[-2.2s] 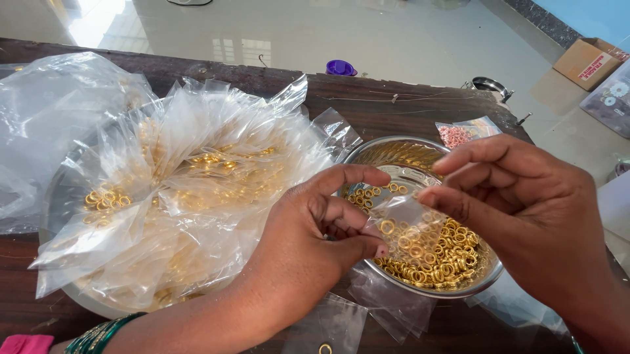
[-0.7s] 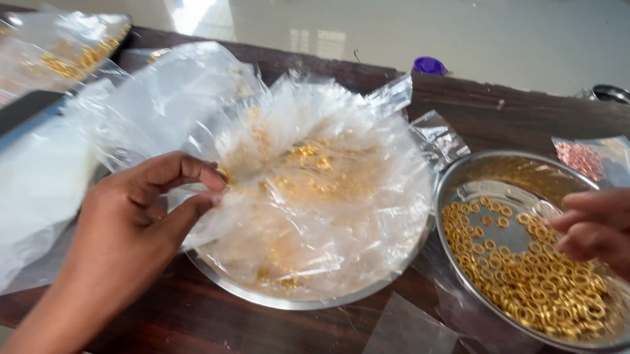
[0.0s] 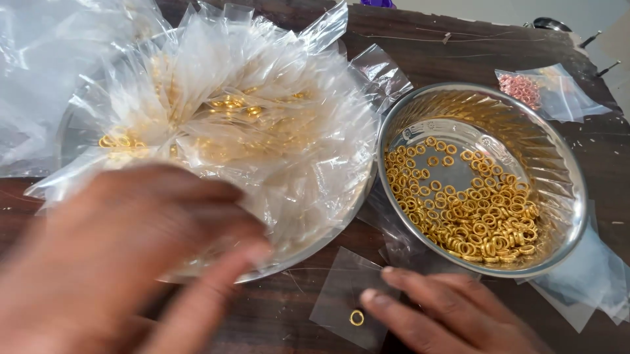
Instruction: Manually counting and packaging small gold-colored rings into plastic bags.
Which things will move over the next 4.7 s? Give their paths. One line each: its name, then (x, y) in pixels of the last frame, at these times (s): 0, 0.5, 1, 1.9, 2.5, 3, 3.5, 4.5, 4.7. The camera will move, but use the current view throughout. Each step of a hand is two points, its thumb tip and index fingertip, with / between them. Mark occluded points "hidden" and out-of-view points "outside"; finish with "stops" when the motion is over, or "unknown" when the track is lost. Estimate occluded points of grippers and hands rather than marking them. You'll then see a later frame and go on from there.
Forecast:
small clear plastic bag: (352, 295) (367, 281) (467, 194) (469, 154) (488, 159) (451, 167) (453, 178) stops
pinch of gold rings: hidden hidden hidden hidden hidden hidden (469, 159) (479, 153) (454, 180)
left hand: (259, 252)/(246, 224) (354, 336)/(355, 293) (461, 179)/(448, 195) (467, 164)/(467, 151) (474, 182)/(460, 161) (427, 182)/(412, 182) (426, 177)/(423, 175) (431, 176)/(412, 189) (431, 177)/(413, 193)
right hand: (402, 346)/(379, 296) (390, 345)/(377, 318) (524, 224)/(509, 197) (472, 192)/(464, 133) (476, 193)/(457, 174) (446, 227)/(431, 206) (494, 183)/(479, 170) (517, 164)/(491, 144) (508, 161)/(485, 146)

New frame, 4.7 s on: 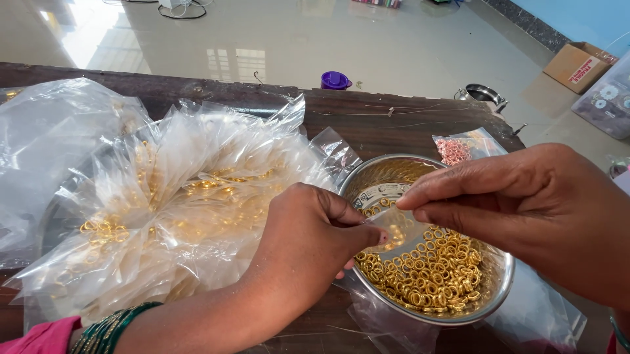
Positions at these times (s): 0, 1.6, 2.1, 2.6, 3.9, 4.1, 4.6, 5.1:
small clear plastic bag: (396, 232) (404, 223) (429, 248) (214, 201) (89, 240) stops
small clear plastic bag: hidden hidden hidden hidden (410, 322) (410, 322) (403, 325) (442, 351)
left hand: (377, 232)/(364, 247) (364, 229)/(377, 218) (399, 251)/(394, 224) (163, 200)/(157, 192) (391, 294)/(397, 277) (388, 279)/(396, 258) (378, 261)/(382, 244) (406, 320)/(403, 301)
right hand: (438, 214)/(419, 203) (425, 197)/(419, 194) (460, 216)/(456, 206) (467, 221)/(457, 203) (517, 275)/(507, 256) (491, 336)/(491, 314) outside/(453, 331) outside/(482, 333)

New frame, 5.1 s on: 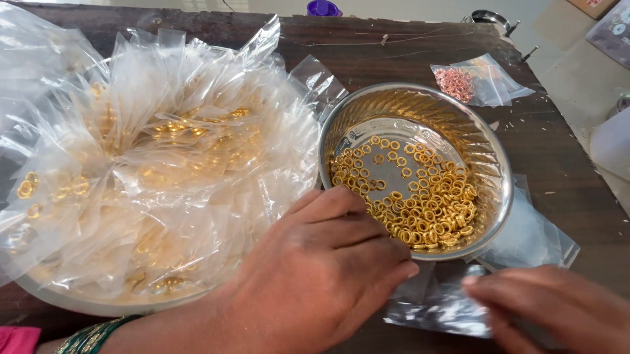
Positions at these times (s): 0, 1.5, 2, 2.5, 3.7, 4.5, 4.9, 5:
small clear plastic bag: (438, 303) (347, 178) (338, 194) (341, 204) (369, 204) (374, 211) (367, 211) (368, 209)
pinch of gold rings: hidden hidden hidden (411, 192) (400, 196) (395, 196) stops
left hand: (400, 274)/(397, 254) (353, 196)/(362, 184) (332, 195)/(352, 173) (353, 207)/(332, 221) (354, 207)/(350, 195) (365, 220)/(355, 202) stops
right hand: (489, 306)/(479, 282) (372, 196)/(363, 193) (373, 212)/(360, 197) (421, 195)/(418, 186) (442, 191)/(421, 175) (437, 190)/(411, 172) (426, 203)/(409, 182) (425, 201)/(408, 181)

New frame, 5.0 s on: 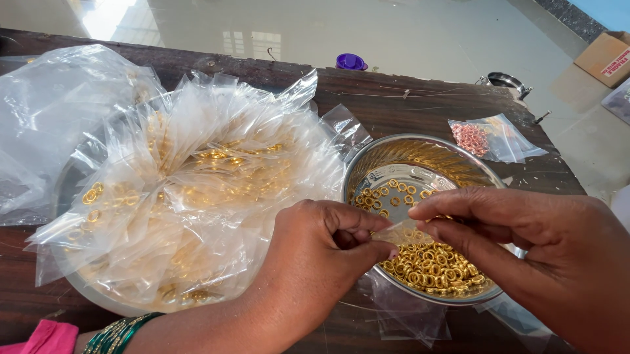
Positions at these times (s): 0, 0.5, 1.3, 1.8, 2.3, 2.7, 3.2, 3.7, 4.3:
small clear plastic bag: (404, 236) (402, 230) (401, 232) (394, 227) (395, 235) (399, 235) (401, 235) (392, 222) (397, 215)
pinch of gold rings: (417, 226) (436, 211) (424, 226) (429, 213) (433, 201) (416, 210) (418, 217) hidden hidden
left hand: (387, 248)/(382, 229) (387, 245)/(381, 229) (386, 243)/(384, 232) (376, 226)/(385, 226) (377, 235)/(379, 235) (382, 239)/(382, 234) (383, 240)/(383, 235) (369, 223)/(380, 217) (384, 229)/(377, 193)
right hand: (448, 237)/(432, 217) (462, 218)/(436, 198) (458, 224)/(429, 203) (492, 154)/(473, 141) (465, 206)/(437, 190) (439, 228)/(419, 192) (440, 224)/(421, 186) (431, 229)/(421, 217) (444, 193)/(434, 185)

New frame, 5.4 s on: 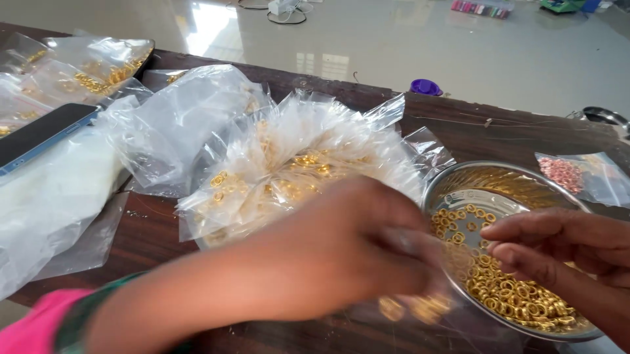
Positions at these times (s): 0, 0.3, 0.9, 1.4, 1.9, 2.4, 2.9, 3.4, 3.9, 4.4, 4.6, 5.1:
small clear plastic bag: (421, 280) (206, 160) (213, 205) stops
small clear plastic bag: hidden hidden (486, 342) (479, 331) (532, 353) (494, 274) (481, 254) (481, 247) (481, 241) (514, 259) (513, 261) (523, 267)
pinch of gold rings: hidden hidden hidden hidden hidden hidden hidden hidden (511, 236) (556, 233) (591, 243) (560, 248)
left hand: (416, 266)/(415, 267) (186, 149)/(186, 139) (212, 207)/(208, 187) outside/(398, 346) outside/(457, 274) (486, 284)/(484, 283) (468, 261)/(466, 266) (464, 256)/(468, 252) (463, 252)/(458, 253) (520, 266)/(498, 264) (518, 265)/(497, 262) (530, 279)/(506, 275)

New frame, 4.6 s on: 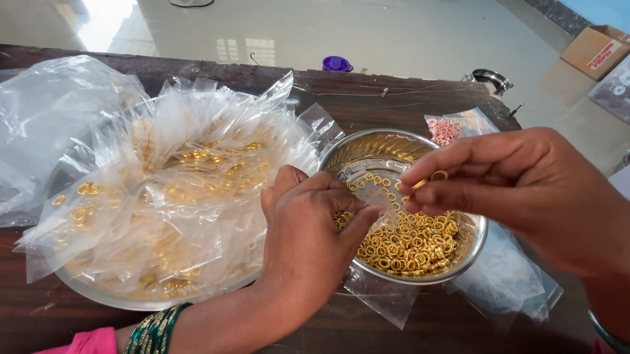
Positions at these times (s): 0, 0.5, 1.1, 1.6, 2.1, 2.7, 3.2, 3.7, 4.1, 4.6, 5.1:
pinch of gold rings: (423, 183) (411, 193) (412, 199) (392, 206) (389, 213) (406, 195) (408, 189) (394, 204) (380, 206) hidden hidden
left hand: (375, 214)/(361, 214) (381, 224)/(368, 225) (381, 231)/(372, 223) (378, 231)/(372, 225) (376, 229)/(371, 222) (373, 226)/(369, 222) (372, 223)/(363, 218) (370, 225)/(363, 215) (371, 226)/(365, 213) (368, 213)/(366, 204) (381, 229)/(367, 187)
right hand: (441, 189)/(413, 178) (421, 205)/(405, 190) (419, 213)/(403, 198) (416, 210)/(404, 195) (413, 215)/(396, 203) (415, 210)/(396, 202) (427, 193)/(406, 179) (412, 215)/(403, 184) (399, 220)/(392, 173) (403, 215)/(392, 157) (409, 203)/(400, 165)

